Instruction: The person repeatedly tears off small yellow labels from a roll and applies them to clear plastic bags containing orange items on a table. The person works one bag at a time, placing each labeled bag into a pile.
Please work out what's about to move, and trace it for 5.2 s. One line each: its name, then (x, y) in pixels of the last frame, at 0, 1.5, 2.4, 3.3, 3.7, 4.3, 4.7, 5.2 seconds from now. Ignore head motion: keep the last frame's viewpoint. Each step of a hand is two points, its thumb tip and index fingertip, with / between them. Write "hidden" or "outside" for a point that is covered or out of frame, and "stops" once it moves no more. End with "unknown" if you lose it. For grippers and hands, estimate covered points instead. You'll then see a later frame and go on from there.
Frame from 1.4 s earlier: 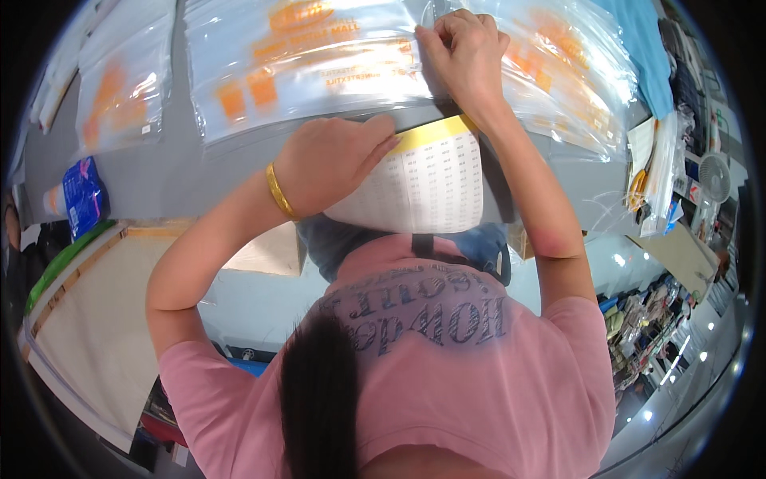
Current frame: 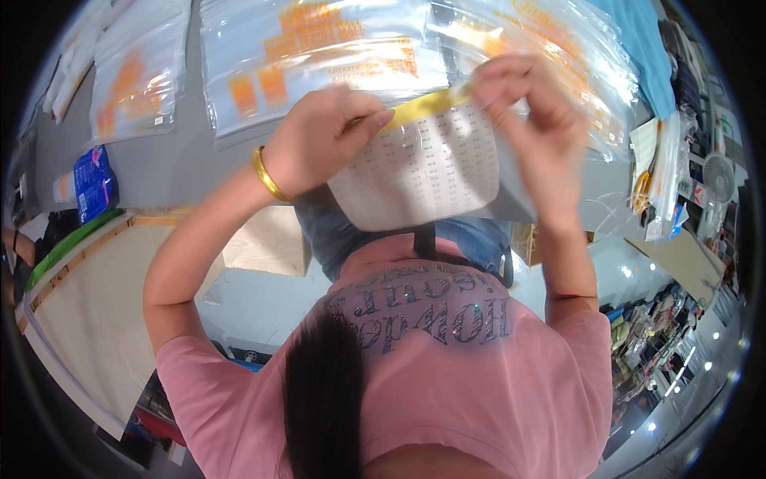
white label sheet with yellow edge: (419, 164) (399, 190) (411, 206) (433, 171) (422, 180) (449, 160) (423, 201) (418, 191)
clear bag with orange print: (317, 54) (325, 50) (551, 67) (551, 67) (551, 67) hidden hidden hidden
clear bag with orange print: hidden hidden (329, 51) (329, 51) (323, 52) (534, 67) (552, 65) (552, 65)
left hand: (374, 129)/(365, 134) (348, 179)/(358, 176) (378, 124)/(393, 139) (388, 120)/(385, 110) (381, 141)/(376, 135) (374, 111)/(393, 133) (389, 117)/(398, 144) (388, 105)/(396, 135)
right hand: (472, 95)/(468, 88) outside (404, 154)/(400, 146) (429, 66)/(459, 55) (426, 34)/(444, 38) (617, 34)/(634, 27) (407, 142)/(414, 133) (405, 133)/(408, 121)

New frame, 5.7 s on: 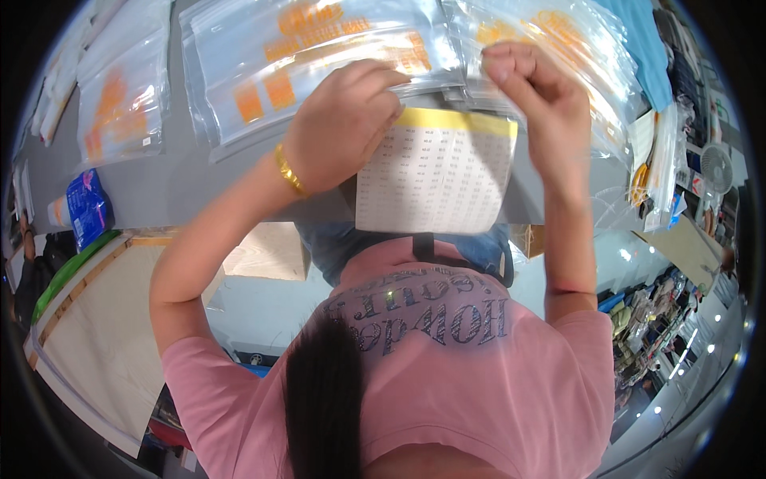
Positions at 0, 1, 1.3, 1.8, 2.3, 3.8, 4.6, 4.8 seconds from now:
white label sheet with yellow edge: (433, 170) (416, 194) (430, 191) (424, 232) (413, 224) (410, 199) (369, 169) (359, 193)
clear bag with orange print: (314, 54) (311, 56) (436, 38) (551, 72) (551, 72) (551, 72) hidden hidden
clear bag with orange print: hidden hidden hidden (321, 55) (321, 55) (300, 53) (533, 58) (533, 58)
left hand: (390, 117)/(377, 118) (367, 143)/(367, 151) (347, 143)/(364, 164) (364, 129)/(387, 146) (364, 113)/(387, 135) (361, 150)/(354, 156) (277, 153)/(275, 125) (372, 154)/(382, 118)
right hand: (479, 68)/(475, 65) (424, 0)/(444, 1) outside (389, 156)/(395, 148) (391, 138)/(390, 134) outside (432, 135)/(430, 91) (410, 152)/(406, 96)

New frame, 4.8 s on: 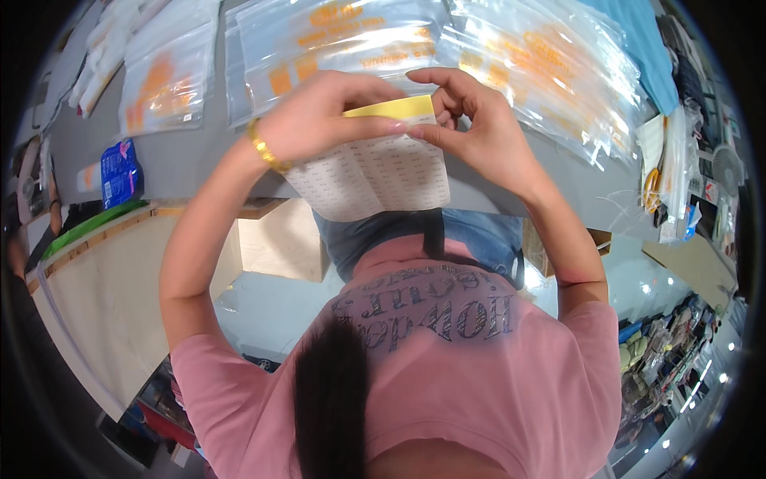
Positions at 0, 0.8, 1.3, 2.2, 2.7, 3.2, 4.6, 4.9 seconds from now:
white label sheet with yellow edge: (373, 168) (381, 163) (366, 163) (334, 154) (335, 169) (448, 143) (398, 178) (397, 169)
small white desk fan: (729, 171) (729, 171) (729, 171) (717, 157) (713, 156) hidden (726, 165) (726, 165)
left hand: (386, 131)/(397, 106) (395, 105)/(401, 115) (363, 91)/(366, 103) (307, 89)/(308, 97) (308, 98)/(308, 108) (439, 67)/(434, 80) (423, 124)/(420, 145) (423, 112)/(423, 128)
right hand: (420, 132)/(417, 85) (430, 129)/(429, 112) (604, 121)/(624, 112) (727, 174)/(737, 194) (721, 160)/(731, 172) (711, 146)/(711, 133) (439, 145)/(448, 133) (444, 134)/(452, 112)

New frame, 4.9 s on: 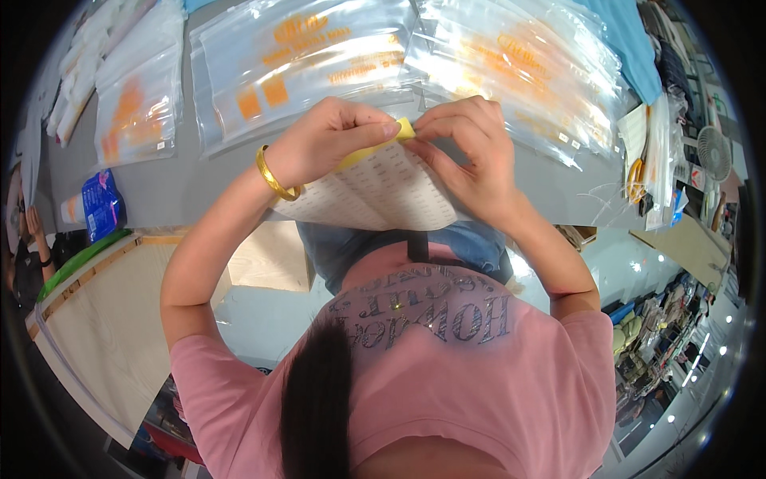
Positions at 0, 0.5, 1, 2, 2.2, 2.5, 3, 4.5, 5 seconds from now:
white label sheet with yellow edge: (371, 189) (374, 184) (355, 189) (349, 198) (352, 198) (349, 191) (373, 193) (357, 194) (339, 217)
clear bag with orange print: (302, 66) (302, 66) (302, 66) (302, 66) (286, 72) (287, 65) (520, 79) (531, 74) (531, 74)
left hand: (393, 129)/(396, 143) (394, 123)/(401, 133) (374, 109)/(363, 107) (354, 126)/(352, 122) (355, 125)/(347, 125) (343, 120)/(335, 127) (371, 139)/(380, 145) (368, 120)/(364, 117) (321, 192)/(329, 181)
right hand: (417, 149)/(424, 128) (420, 140)/(424, 125) (472, 85)/(474, 82) (394, 54)/(417, 44) (389, 45)/(405, 48) (379, 11)/(380, 7) (579, 42)/(584, 32) (396, 55)/(421, 44) outside

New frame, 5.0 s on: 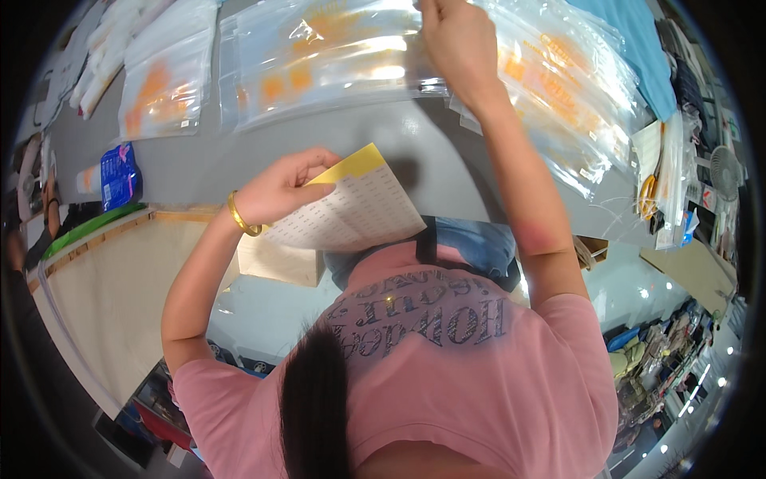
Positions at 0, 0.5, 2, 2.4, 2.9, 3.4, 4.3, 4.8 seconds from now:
white label sheet with yellow edge: (353, 206) (402, 169) (386, 181) (393, 186) (376, 199) (380, 199) (404, 189) (379, 189)
clear bag with orange print: (326, 57) (546, 93) (546, 93) (546, 93) (546, 93) (546, 93) hidden hidden
clear bag with orange print: hidden (326, 62) (326, 62) (325, 63) (329, 61) (322, 60) (545, 88) (545, 88)
left hand: (337, 179)/(346, 171) (384, 122)/(392, 137) (386, 123)/(385, 117) (371, 151)/(372, 143) (350, 177)/(349, 184) (362, 169)/(361, 183) (401, 133)/(407, 149) (400, 132)/(393, 156)
right hand: outside (541, 80)/(545, 62) (422, 79)/(439, 69) (415, 44)/(434, 48) (409, 29)/(430, 17) (414, 18)/outside (429, 143)/(424, 118) (415, 153)/(421, 146)

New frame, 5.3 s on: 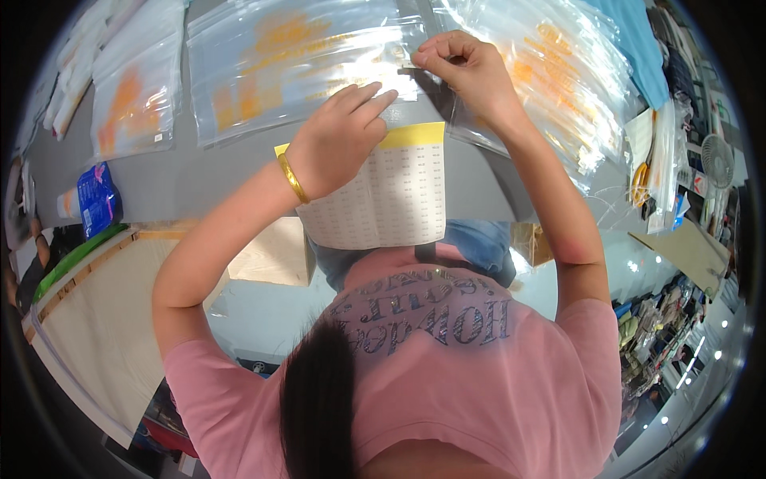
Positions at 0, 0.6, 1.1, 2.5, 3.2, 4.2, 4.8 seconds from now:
white label sheet with yellow edge: (377, 192) (382, 191) (384, 187) (395, 209) (374, 173) (397, 183) (388, 191)
clear bag with orange print: hidden hidden hidden (298, 64) (298, 64) (298, 64) (481, 39)
left hand: (369, 134)/(366, 130) (372, 143)/(363, 140) (374, 133)/(368, 125) (397, 143)/(397, 164) (390, 114)/(382, 144) (368, 134)/(365, 128) (345, 188)/(354, 164)
right hand: (421, 56)/(425, 57) (414, 60)/(417, 64) (396, 73)/(411, 64) (422, 138)/(419, 117) (404, 140)/(408, 128) (407, 77)/(418, 73) outside

